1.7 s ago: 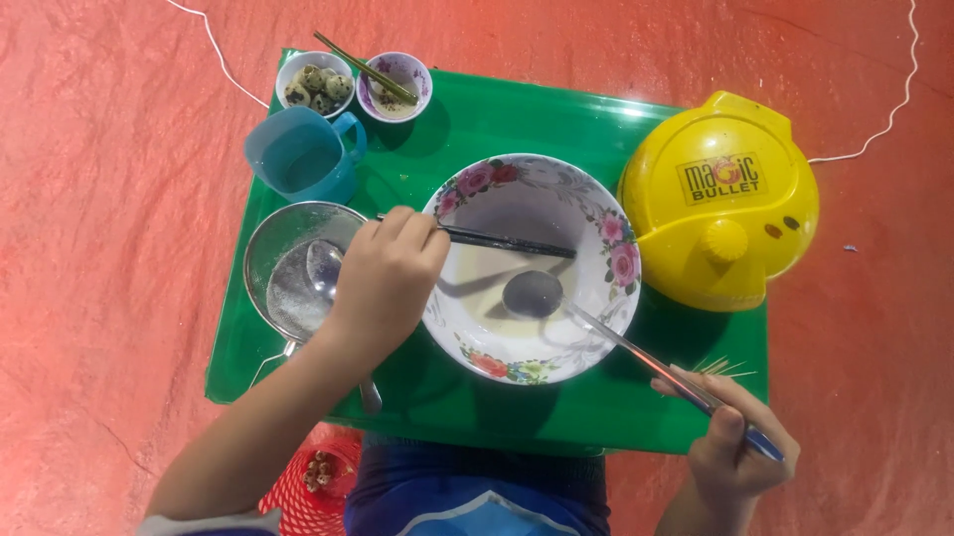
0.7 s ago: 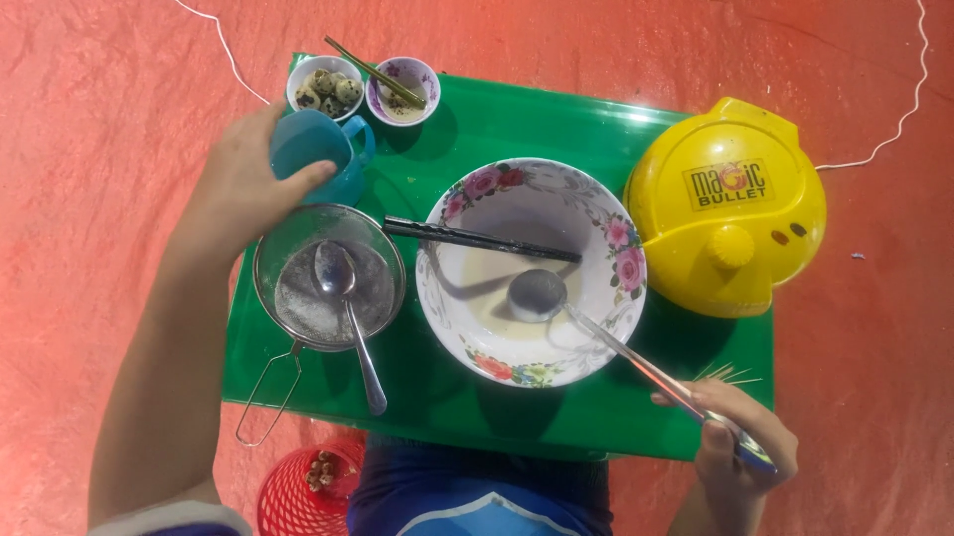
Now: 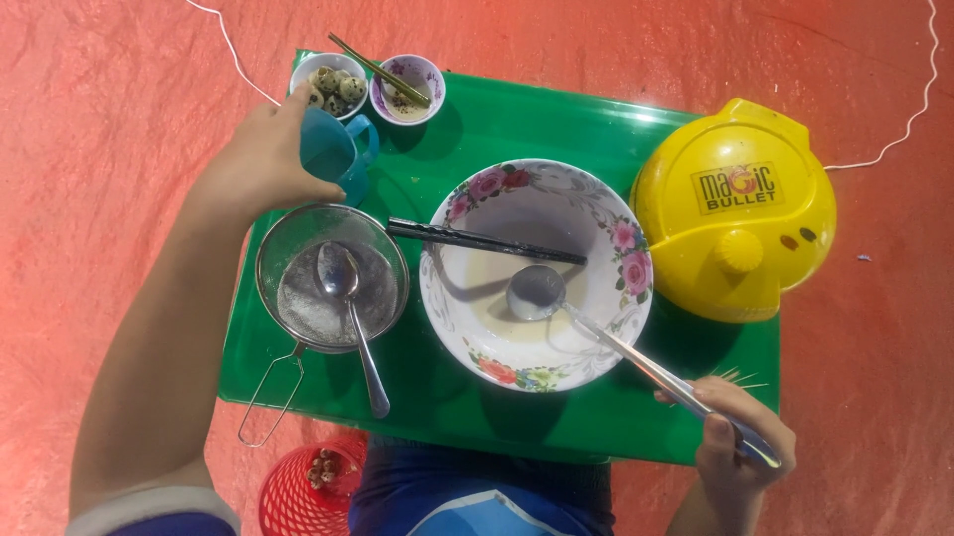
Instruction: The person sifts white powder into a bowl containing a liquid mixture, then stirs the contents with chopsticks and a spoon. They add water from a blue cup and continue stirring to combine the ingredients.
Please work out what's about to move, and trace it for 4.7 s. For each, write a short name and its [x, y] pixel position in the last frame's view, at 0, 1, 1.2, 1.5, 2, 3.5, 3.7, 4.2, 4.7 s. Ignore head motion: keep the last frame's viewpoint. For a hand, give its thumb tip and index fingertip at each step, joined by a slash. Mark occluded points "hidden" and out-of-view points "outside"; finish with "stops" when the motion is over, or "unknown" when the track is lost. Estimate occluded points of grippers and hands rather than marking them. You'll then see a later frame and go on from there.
blue plastic cup: [331, 153] [334, 158] [333, 151] [306, 110] [358, 130] [470, 275] [470, 275] [477, 277] [481, 282]
long-handled metal ladle: [641, 362] [640, 356] [641, 358] [641, 358] [636, 352] [677, 366] [700, 368] [733, 364] [733, 369]
left hand: [345, 200]/[310, 77] [337, 206]/[312, 113] [338, 194]/[305, 106] [319, 157]/[253, 28] [383, 195]/[188, 15] [496, 323]/[416, 224] [496, 315]/[418, 223] [499, 320]/[430, 233] [511, 340]/[439, 238]
right hand: [712, 411]/[696, 391] [712, 394]/[696, 381] [712, 397]/[696, 381] [715, 399]/[699, 383] [710, 398]/[697, 381] [795, 390]/[737, 384] [827, 377]/[778, 377] [923, 415]/[878, 381] outside/[863, 404]

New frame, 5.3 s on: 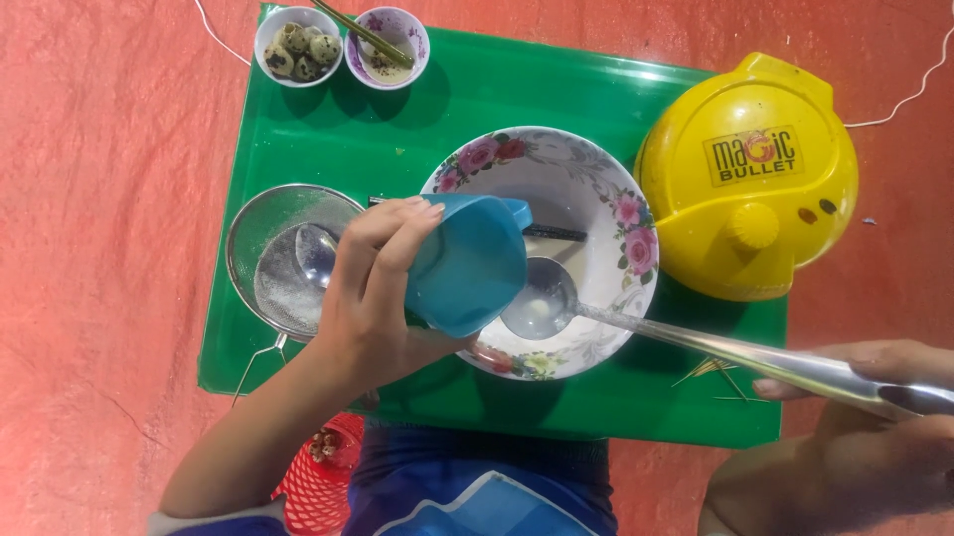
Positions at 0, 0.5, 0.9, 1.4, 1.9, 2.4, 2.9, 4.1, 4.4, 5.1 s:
blue plastic cup: [465, 264] [464, 264] [430, 242] hidden [282, 58] [303, 66] [314, 88] [321, 97] stops
long-handled metal ladle: [730, 351] [725, 350] [729, 345] [720, 359] [700, 369] [693, 364] [687, 367] [688, 360] [686, 362] [699, 364]
left hand: [491, 313]/[433, 219] [489, 332]/[425, 215] [460, 315]/[367, 182] [320, 220]/[157, 51] [298, 111]/outside [315, 107]/[226, 13] [328, 127]/[264, 43] [338, 150]/[272, 49] [311, 130]/[238, 28] [445, 223]/[433, 131]
right hand: outside/[875, 389] [930, 422]/[858, 361] [931, 405]/[874, 364] [818, 422]/[787, 361] [777, 414]/[751, 382] [787, 408]/[748, 394] [771, 461]/[767, 435] [783, 441]/[773, 431] [766, 434]/[759, 441] [791, 449]/[782, 447]

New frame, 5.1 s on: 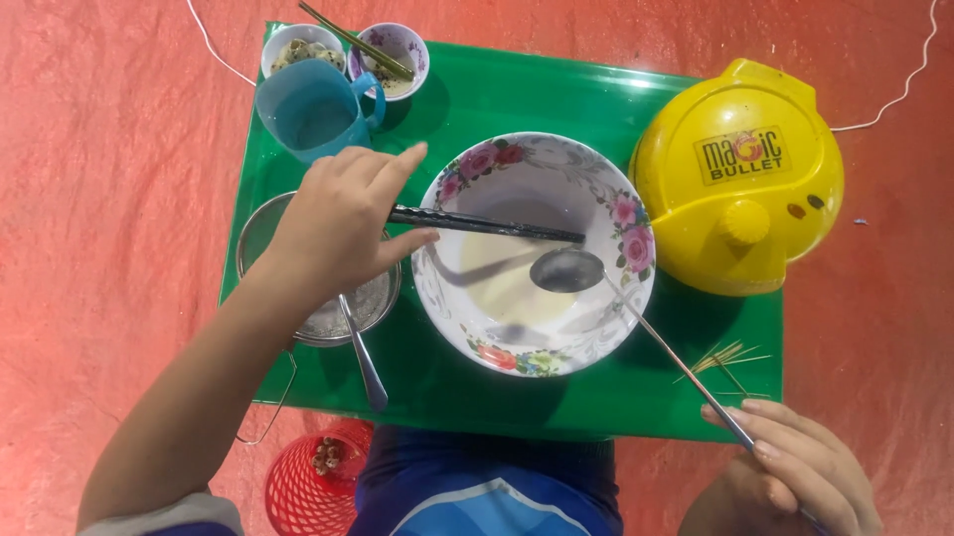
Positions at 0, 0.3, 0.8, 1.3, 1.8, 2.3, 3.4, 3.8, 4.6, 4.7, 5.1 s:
pair of black chopsticks: [480, 225] [480, 225] [479, 227] [400, 262] [424, 314] [446, 349] [456, 384] [475, 388] stops
long-handled metal ladle: [683, 368] [695, 355] [700, 346] [699, 324] [661, 306] [648, 310] [600, 298] [607, 296] [621, 291] [639, 307] [633, 289]
left hand: [434, 237]/[421, 148] [425, 209]/[414, 138] [426, 227]/[423, 204] [389, 247]/[370, 264] [451, 292]/[402, 326] [499, 333]/[443, 340] [473, 387]/[492, 368] [492, 391]/[498, 371] [495, 392]/[482, 393] [497, 396]/[483, 394] [497, 402]/[499, 383]
right hand: [773, 449]/[765, 448] [812, 426]/[786, 389] [813, 412]/[782, 382] [826, 385]/[787, 369] [742, 395]/[724, 356] [727, 427]/[718, 384] [676, 329]/[656, 310] [687, 346]/[666, 316] [708, 327]/[687, 308] [744, 318]/[710, 313] [704, 345]/[686, 318]

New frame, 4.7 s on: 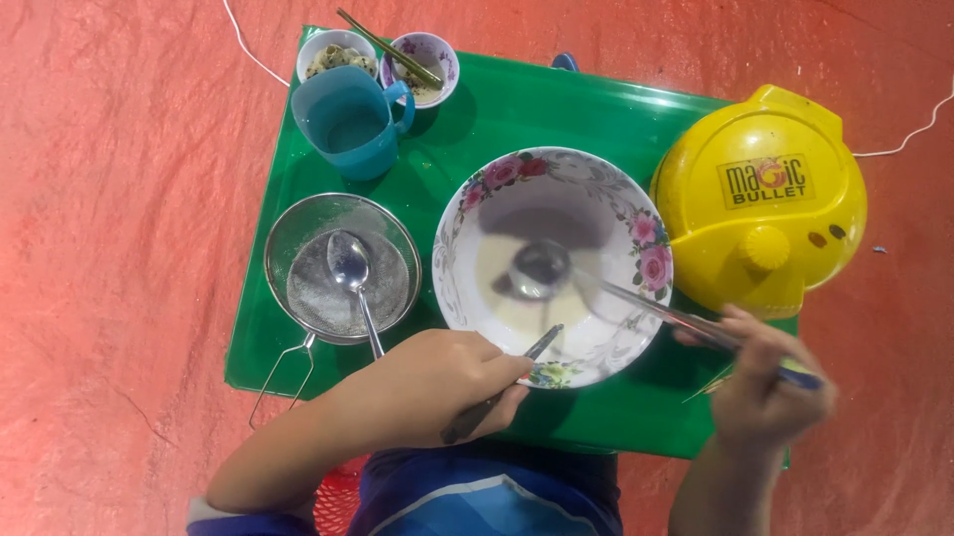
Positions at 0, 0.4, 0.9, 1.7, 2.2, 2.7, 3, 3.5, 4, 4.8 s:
pair of black chopsticks: [502, 386] [505, 384] [479, 383] [487, 386] [492, 387] [495, 389] [488, 388] [489, 389] [485, 389] [470, 382]
long-handled metal ladle: [662, 313] [658, 294] [693, 319] [635, 298] [615, 287] [618, 287] [686, 294] [698, 323] [657, 320] [671, 292]
left hand: [519, 392]/[505, 389] [518, 397]/[520, 379] [493, 390]/[497, 374] [500, 396]/[508, 373] [501, 399]/[515, 369] [506, 406]/[512, 387] [498, 404]/[524, 378] [500, 406]/[526, 380] [499, 405]/[522, 379] [481, 396]/[499, 362]
right hand: [769, 329]/[734, 322] [729, 353]/[710, 325] [792, 359]/[758, 333] [718, 344]/[691, 309] [705, 334]/[678, 304] [684, 334]/[668, 310] [805, 336]/[769, 316] [834, 335]/[797, 319] [752, 371]/[720, 339] [739, 383]/[716, 363]

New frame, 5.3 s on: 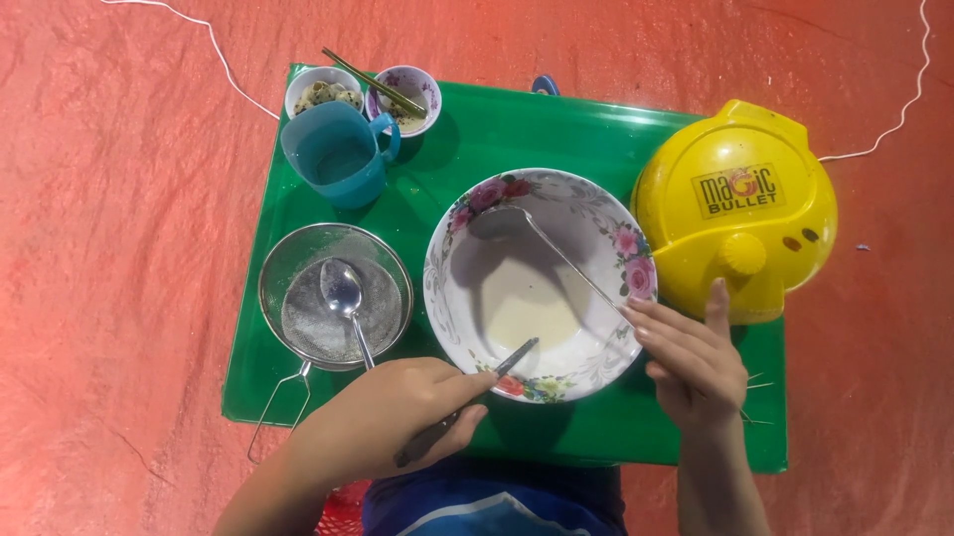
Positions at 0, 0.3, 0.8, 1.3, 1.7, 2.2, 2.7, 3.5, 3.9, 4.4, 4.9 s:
pair of black chopsticks: [468, 400] [466, 401] [437, 366] [437, 395] [452, 386] [434, 386] [453, 378] [489, 392] [464, 385] [439, 367] [448, 322]
long-handled metal ladle: [595, 287] [621, 270] [684, 329] [678, 313] [677, 323] [676, 301] [670, 302] [598, 299] [654, 306] [667, 300] [670, 304]
left hand: [479, 416]/[495, 383] [477, 413]/[495, 382] [449, 377]/[462, 349] [443, 404]/[468, 379] [458, 387]/[479, 372] [435, 391]/[460, 371] [461, 383]/[473, 368] [497, 404]/[496, 399] [477, 392]/[460, 398] [448, 380]/[466, 352] [447, 327]/[465, 312]
right hand: [648, 370]/[633, 335] [668, 357]/[656, 327] [791, 355]/[778, 343] [788, 327]/[755, 323] [797, 317]/[759, 313] [791, 312]/[755, 300] [780, 331]/[750, 319] [655, 358]/[641, 326] [753, 365]/[712, 339] [754, 369]/[739, 335] [761, 396]/[741, 360]

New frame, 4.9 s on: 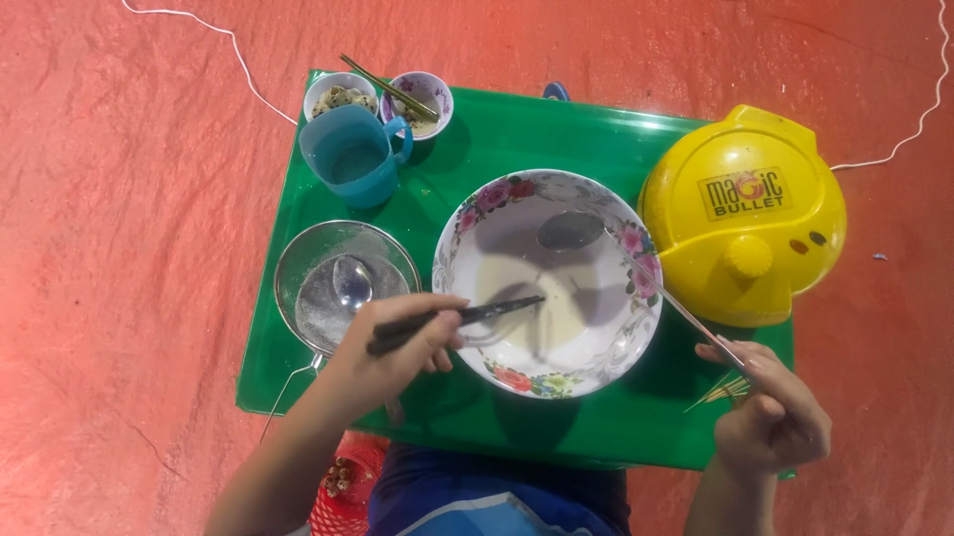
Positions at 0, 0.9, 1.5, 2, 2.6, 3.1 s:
pair of black chopsticks: [455, 320] [480, 192] [488, 199] [501, 206] stops
long-handled metal ladle: [675, 305] [670, 315] [635, 326] [642, 319] [634, 313] [629, 310]
left hand: [454, 322]/[471, 309] [476, 132]/[461, 150] [472, 128]/[435, 108] [308, 317]/[300, 266] [318, 415]/[257, 342] [318, 406]/[266, 337]
right hand: [766, 397]/[746, 362] [764, 408]/[746, 375] [725, 385]/[702, 355] [741, 363]/[716, 341] [725, 344]/[713, 324] [690, 356]/[711, 308]

